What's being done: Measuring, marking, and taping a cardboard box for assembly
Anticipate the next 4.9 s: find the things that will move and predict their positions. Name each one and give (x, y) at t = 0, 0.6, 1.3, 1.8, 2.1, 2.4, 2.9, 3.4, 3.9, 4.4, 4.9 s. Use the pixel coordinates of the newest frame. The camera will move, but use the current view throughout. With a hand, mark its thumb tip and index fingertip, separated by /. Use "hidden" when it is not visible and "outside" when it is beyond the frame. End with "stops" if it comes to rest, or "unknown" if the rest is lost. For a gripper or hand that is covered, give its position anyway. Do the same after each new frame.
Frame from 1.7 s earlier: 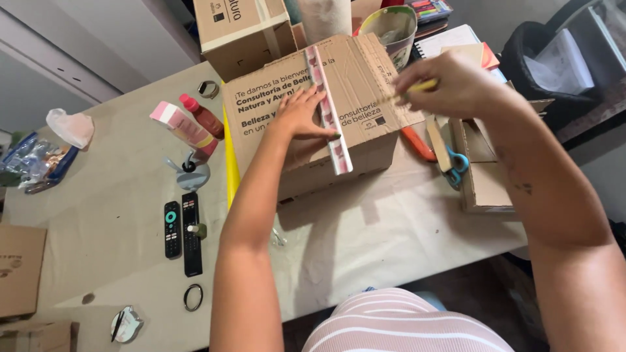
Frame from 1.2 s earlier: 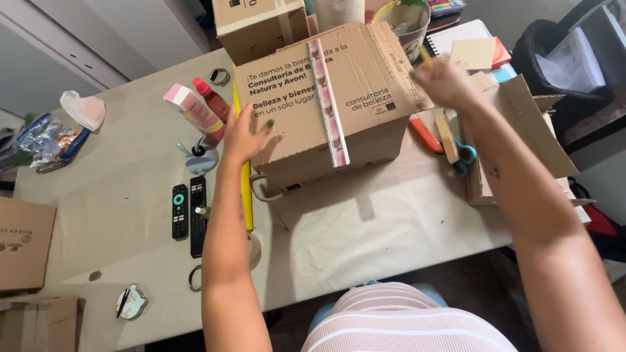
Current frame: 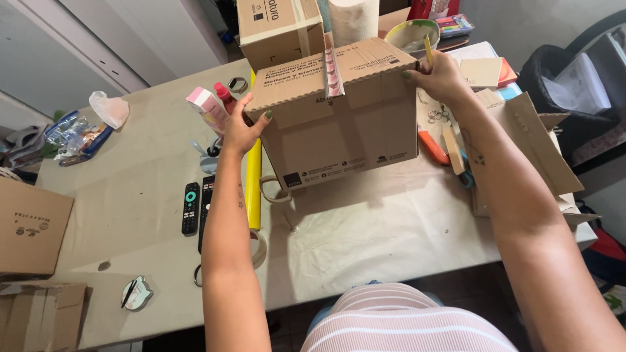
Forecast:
cardboard box with Spanish welcome text: (335, 115) (334, 116) (333, 115) (334, 115) (333, 114) (334, 115) (332, 116) (330, 106) (330, 94) (326, 87) (323, 82)
pink patterned ruler: (332, 66) (332, 66) (332, 66) (332, 66) (332, 66) (332, 66) (332, 66) (342, 66) (359, 94) (362, 76) (358, 68)
yellow pen: (428, 53) (428, 52) (429, 52) (431, 52) (432, 51) (432, 52) (419, 49) (408, 54) (409, 51) (399, 22) (396, 15)
left hand: (271, 113)/(252, 95) (270, 113)/(252, 95) (270, 112)/(252, 95) (271, 112)/(253, 95) (271, 112)/(253, 95) (274, 112)/(252, 95) (329, 116)/(321, 65) (371, 136)/(375, 125) (381, 129)/(365, 79) (376, 91)/(365, 46) (363, 82)/(357, 25)
right hand: (403, 75)/(433, 72) (403, 73)/(432, 71) (405, 74)/(431, 71) (406, 73)/(431, 72) (406, 74)/(430, 74) (404, 74)/(431, 77) (398, 72)/(422, 65) (396, 72)/(417, 62) (395, 67)/(407, 47) (383, 37)/(405, 32) (377, 27)/(401, 24)

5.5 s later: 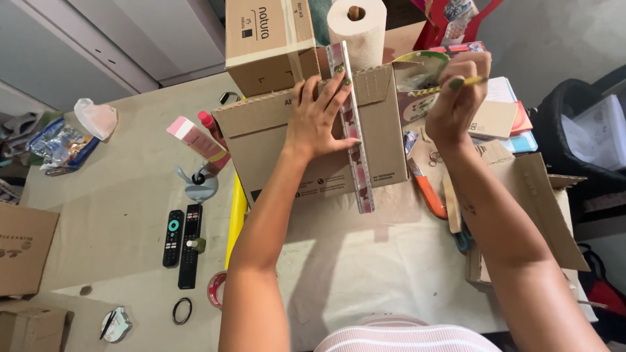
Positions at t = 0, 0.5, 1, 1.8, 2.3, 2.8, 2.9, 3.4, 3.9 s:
cardboard box with Spanish welcome text: (311, 137) (312, 137) (312, 137) (310, 133) (311, 133) (310, 133) (311, 133) (323, 152) (323, 149)
pink patterned ruler: (351, 127) (351, 128) (351, 128) (351, 124) (350, 125) (347, 125) (348, 126) (476, 95) (435, 100)
yellow pen: (445, 87) (405, 112) (373, 107) (377, 151) (393, 213) (387, 203) (387, 197) (467, 185) (473, 142)
left hand: (357, 145)/(350, 85) (356, 144)/(349, 87) (358, 140)/(351, 84) (359, 143)/(349, 85) (358, 143)/(348, 85) (356, 142)/(343, 87) (357, 143)/(345, 86) (351, 185)/(352, 136) (360, 194)/(362, 185)
right hand: (461, 77)/(444, 82) (397, 113)/(401, 113) (372, 110)/(371, 108) (377, 155)/(374, 150) (390, 216)/(391, 213) (374, 202)/(375, 195) (367, 204)/(371, 201) (442, 182)/(442, 181) (448, 140)/(447, 146)

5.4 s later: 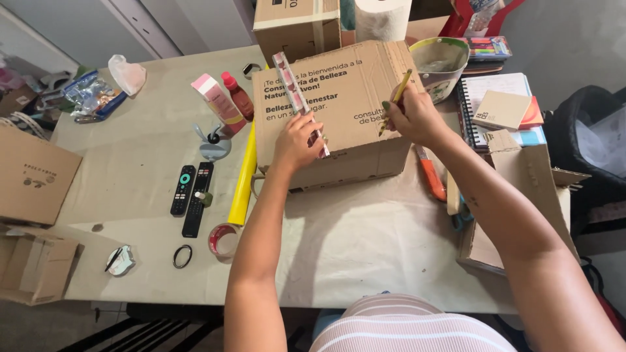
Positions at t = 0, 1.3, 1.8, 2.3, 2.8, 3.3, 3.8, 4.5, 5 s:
cardboard box with Spanish welcome text: (333, 112) (338, 110) (338, 110) (336, 111) (338, 114) (334, 118) (330, 111) (341, 131) (353, 125)
pink patterned ruler: (300, 105) (299, 103) (300, 104) (299, 103) (298, 106) (302, 108) (285, 114) (295, 171) (298, 170)
yellow pen: (395, 102) (403, 171) (403, 170) (405, 167) (439, 71) (398, 80) (418, 135) (358, 213) (317, 162)
left hand: (321, 141)/(321, 125) (320, 139)/(319, 125) (320, 140)/(319, 126) (320, 140)/(319, 127) (292, 114)/(256, 105) (296, 112)/(258, 115) (284, 140)/(239, 124) (300, 181)/(256, 164) (305, 188)/(278, 166)
right hand: (385, 104)/(390, 103) (395, 163)/(397, 168) (393, 164)/(398, 169) (396, 159)/(399, 165) (447, 85)/(434, 80) (377, 95)/(398, 95) (397, 139)/(416, 127) (345, 201)/(349, 189) (300, 162)/(308, 135)

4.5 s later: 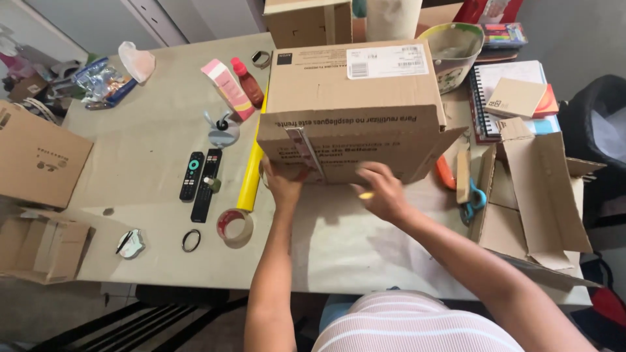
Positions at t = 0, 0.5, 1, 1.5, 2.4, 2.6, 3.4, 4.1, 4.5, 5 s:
cardboard box with Spanish welcome text: (352, 115) (365, 109) (361, 104) (365, 104) (353, 100) (353, 100) (373, 129) (374, 125) (366, 111) (347, 112)
pink patterned ruler: (305, 154) (308, 154) (277, 177) (251, 171) (211, 48) (262, 6) (370, 63) (362, 61) (357, 58) (349, 76)
yellow pen: (367, 196) (328, 143) (329, 161) (386, 142) (372, 63) (364, 53) (422, 38) (449, 25) (452, 29) (448, 44)
left hand: (310, 165)/(268, 147) (314, 172)/(288, 150) (293, 183)/(277, 169) (276, 179)/(270, 171) (265, 63)/(263, 72) (334, 36)/(334, 45) (371, 203)/(391, 180) (292, 69)/(296, 74) (281, 66)/(278, 56) (269, 92)/(257, 74)
right hand: (355, 184)/(359, 172) (311, 143)/(320, 116) (314, 156)/(312, 142) (372, 145)/(367, 120) (346, 80)/(350, 46) (363, 56)/(356, 22) (422, 49)/(421, 50) (427, 45)/(432, 43) (422, 41)/(427, 26) (418, 56)/(428, 38)

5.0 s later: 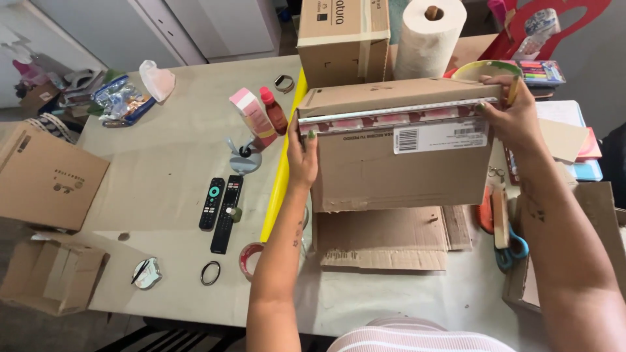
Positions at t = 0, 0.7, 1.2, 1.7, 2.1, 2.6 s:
cardboard box with Spanish welcome text: (399, 161) (392, 159) (392, 160) (393, 156) (391, 157) (389, 153)
left hand: (312, 134)/(297, 113) (303, 134)/(292, 117) (303, 128)/(294, 115) (304, 127)/(283, 107) (399, 117)/(390, 84) (407, 117)/(397, 100)
right hand: (475, 101)/(488, 83) (468, 107)/(483, 94) (467, 104)/(483, 92) (466, 102)/(482, 89) (467, 103)/(484, 92) (462, 106)/(485, 93)

